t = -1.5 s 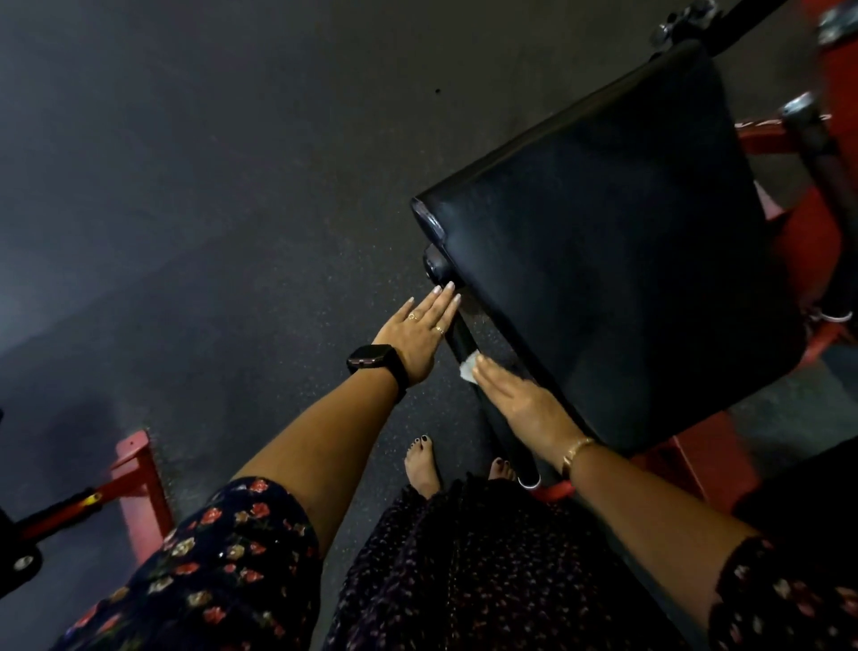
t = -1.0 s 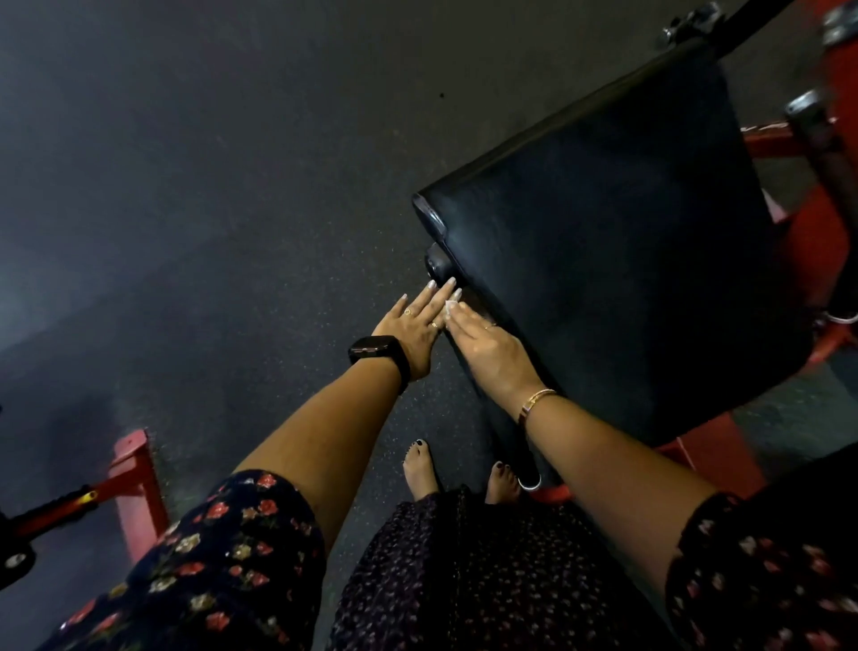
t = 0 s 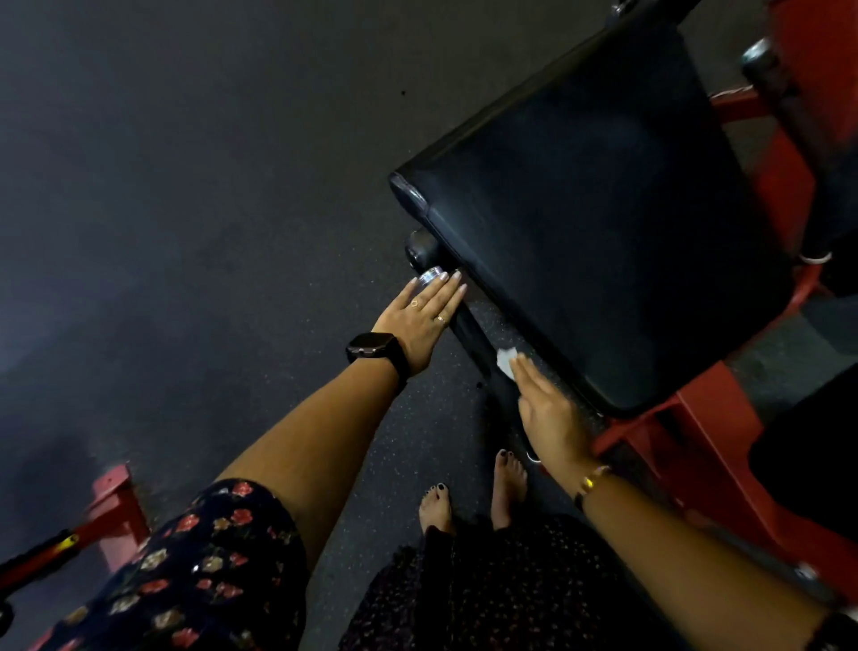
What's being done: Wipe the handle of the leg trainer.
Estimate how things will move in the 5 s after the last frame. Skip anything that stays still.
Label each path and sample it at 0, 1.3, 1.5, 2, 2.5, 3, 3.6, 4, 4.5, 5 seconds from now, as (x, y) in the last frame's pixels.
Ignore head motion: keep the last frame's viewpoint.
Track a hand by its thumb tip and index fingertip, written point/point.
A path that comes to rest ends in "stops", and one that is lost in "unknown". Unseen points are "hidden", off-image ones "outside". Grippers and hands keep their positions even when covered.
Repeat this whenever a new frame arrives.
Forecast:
white cleaning wipe: (507, 361) (533, 360) (503, 336) (519, 367) (536, 400) (541, 433) (535, 430) (513, 428) (524, 410) (536, 390)
left hand: (428, 324)/(462, 280) (459, 352)/(505, 321) (474, 357)/(510, 321) (475, 380)/(513, 344) (479, 389)/(512, 349) (478, 389)/(514, 351) (493, 418)/(520, 380) (510, 423)/(518, 374) (529, 419)/(536, 374) (533, 418)/(538, 373)
right hand: (523, 404)/(511, 364) (544, 407)/(539, 365) (510, 387)/(504, 334) (503, 417)/(497, 377) (547, 431)/(556, 393) (546, 468)/(554, 431) (535, 463)/(544, 424) (518, 480)/(516, 435) (539, 433)/(545, 392) (543, 423)/(549, 381)

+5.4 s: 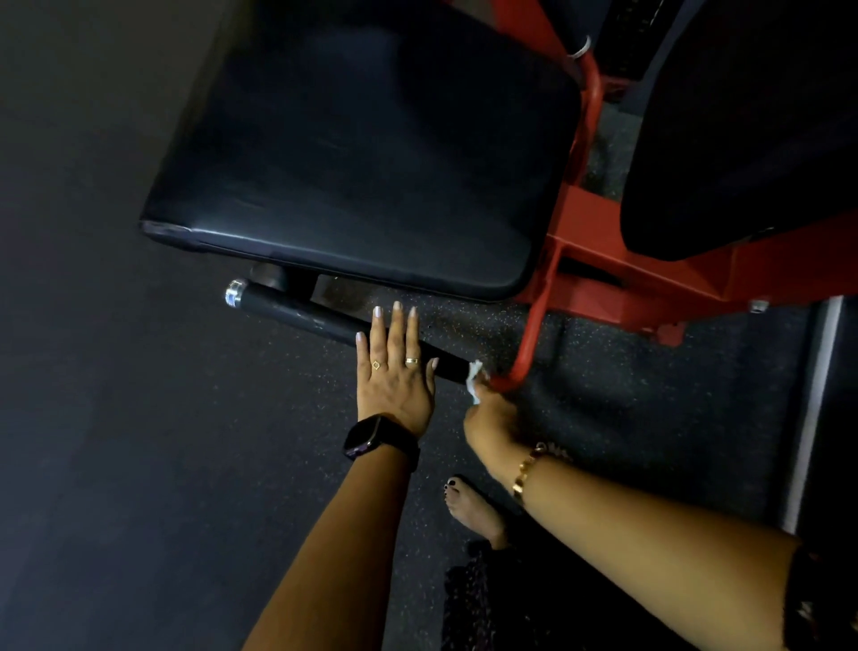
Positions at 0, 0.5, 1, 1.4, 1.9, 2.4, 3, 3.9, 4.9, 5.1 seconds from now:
white cleaning wipe: (475, 378) (484, 353) (410, 330) (356, 312) (277, 282) (222, 321) (259, 332) (314, 348) (438, 383) (373, 374)
left hand: (427, 350)/(401, 305) (352, 344)/(332, 300) (327, 349)/(310, 298) (318, 353)/(288, 300) (335, 356)/(286, 307) (311, 361)/(257, 327) (206, 334)/(252, 299) (317, 366)/(290, 268) (341, 375)/(314, 286) (349, 374)/(310, 287)
right hand: (473, 399)/(476, 382) (477, 353)/(465, 341) (435, 338)/(426, 338) (358, 294)/(347, 298) (265, 270)/(255, 271) (252, 307)/(232, 317) (282, 320)/(273, 323) (344, 334)/(322, 338) (468, 370)/(443, 358) (407, 379)/(388, 370)

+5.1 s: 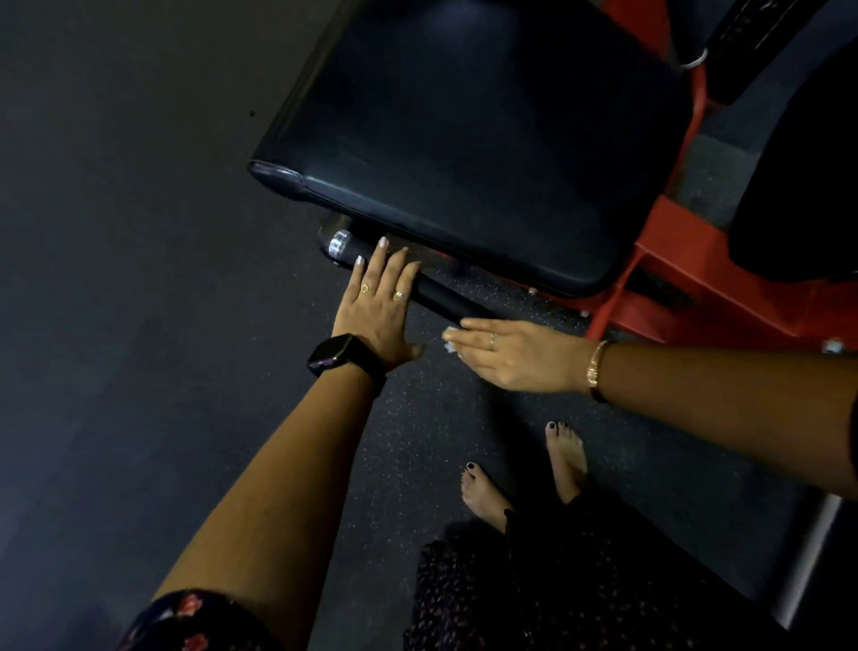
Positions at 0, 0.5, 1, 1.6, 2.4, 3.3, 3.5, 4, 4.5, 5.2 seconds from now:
white cleaning wipe: (450, 345) (549, 358) (483, 303) (466, 295) hidden (371, 247) (362, 237) (366, 261) (371, 283) (417, 311)
left hand: (429, 340)/(410, 249) (438, 344)/(410, 251) (440, 344)/(409, 251) (438, 341)/(411, 248) (439, 325)/(406, 245) (288, 225)/(330, 213) (263, 237)/(315, 221) (264, 240)/(319, 230) (295, 218)/(333, 208) (395, 270)/(402, 219)
right hand: (484, 354)/(465, 343) (575, 347)/(547, 348) (495, 303)/(474, 294) (475, 347)/(470, 301) (421, 291)/(417, 246) (390, 279)/(374, 235) (369, 263)/(366, 233) (343, 265)/(332, 264) (419, 301)/(378, 293) (442, 298)/(426, 305)

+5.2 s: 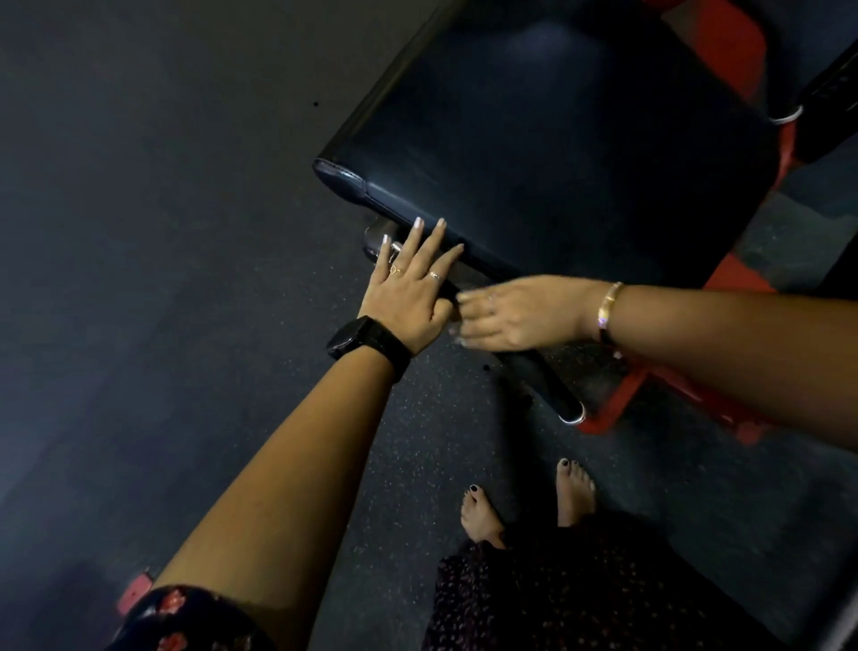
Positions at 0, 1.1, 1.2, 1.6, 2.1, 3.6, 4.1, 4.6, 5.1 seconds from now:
white cleaning wipe: (457, 336) (516, 384) (519, 386) (529, 393) (546, 407) (515, 383) (585, 380) (484, 304) (390, 243)
left hand: (445, 294)/(458, 241) (465, 353)/(464, 263) (468, 356)/(463, 265) (487, 400)/(492, 308) (494, 399)/(505, 323) (479, 403)/(507, 321) (485, 347)/(482, 278) (426, 269)/(380, 232) (336, 261)/(345, 253)
right hand: (485, 327)/(467, 331) (557, 377)/(515, 381) (536, 368)/(495, 365) (572, 397)/(540, 386) (594, 416)/(570, 406) (558, 366)/(516, 364) (598, 406)/(584, 365) (495, 329)/(491, 296) (399, 236)/(391, 226)

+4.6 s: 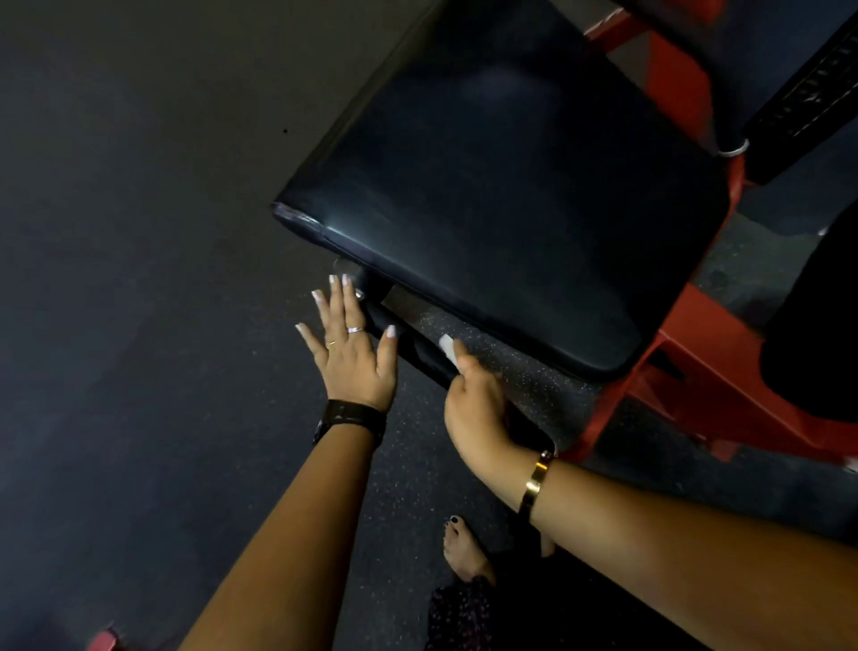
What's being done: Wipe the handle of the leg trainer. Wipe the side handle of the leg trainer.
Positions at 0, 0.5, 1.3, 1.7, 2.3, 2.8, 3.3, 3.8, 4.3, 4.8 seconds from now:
white cleaning wipe: (448, 349) (350, 290) (436, 394) (477, 350) (470, 172) hidden hidden outside outside outside
left hand: (386, 318)/(339, 279) (294, 311)/(306, 297) (298, 321)/(343, 305) (309, 323)/(370, 300) (421, 152)/(440, 113) unknown
right hand: (460, 376)/(456, 339) (358, 283)/(351, 271) (487, 394)/(442, 400) (505, 358)/(468, 338) (508, 198)/(461, 140) unknown

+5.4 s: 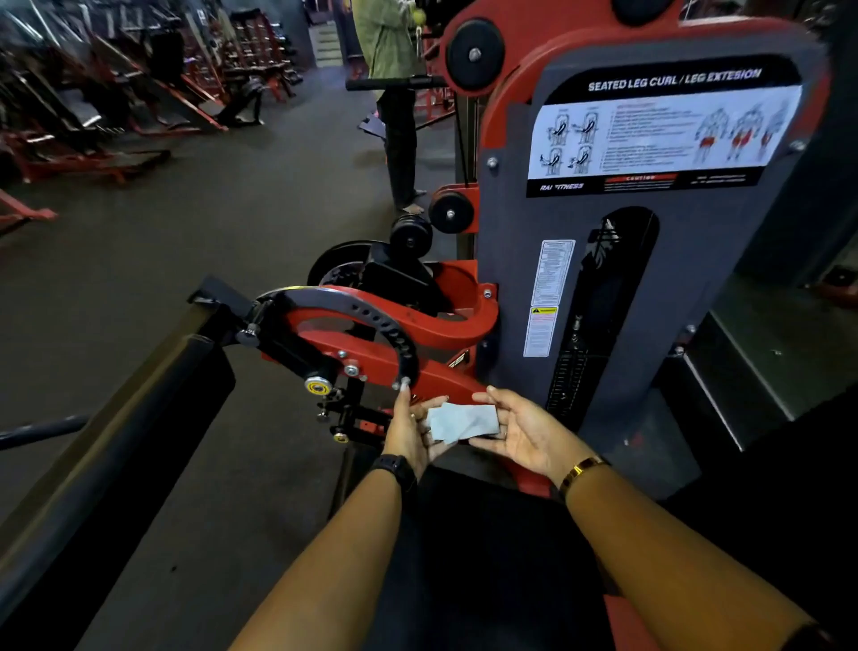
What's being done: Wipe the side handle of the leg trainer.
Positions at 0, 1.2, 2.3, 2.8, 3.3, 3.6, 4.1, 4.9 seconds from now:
white cleaning wipe: (463, 421) (447, 442) (425, 435) (424, 429) (424, 424) (461, 431) (484, 438) (476, 436)
left hand: (408, 381)/(450, 401) (411, 409)/(442, 427) (382, 418)/(419, 427) (381, 419)/(419, 429) (421, 431)/(417, 410) (435, 457)/(432, 414) (434, 457)/(430, 414) (440, 444)/(428, 413)
right hand: (485, 391)/(470, 401) (459, 425)/(453, 426) (423, 444)/(422, 432) (425, 437)/(417, 431) (444, 439)/(428, 422) (471, 444)/(469, 426) (500, 461)/(488, 430) (482, 441)/(482, 421)

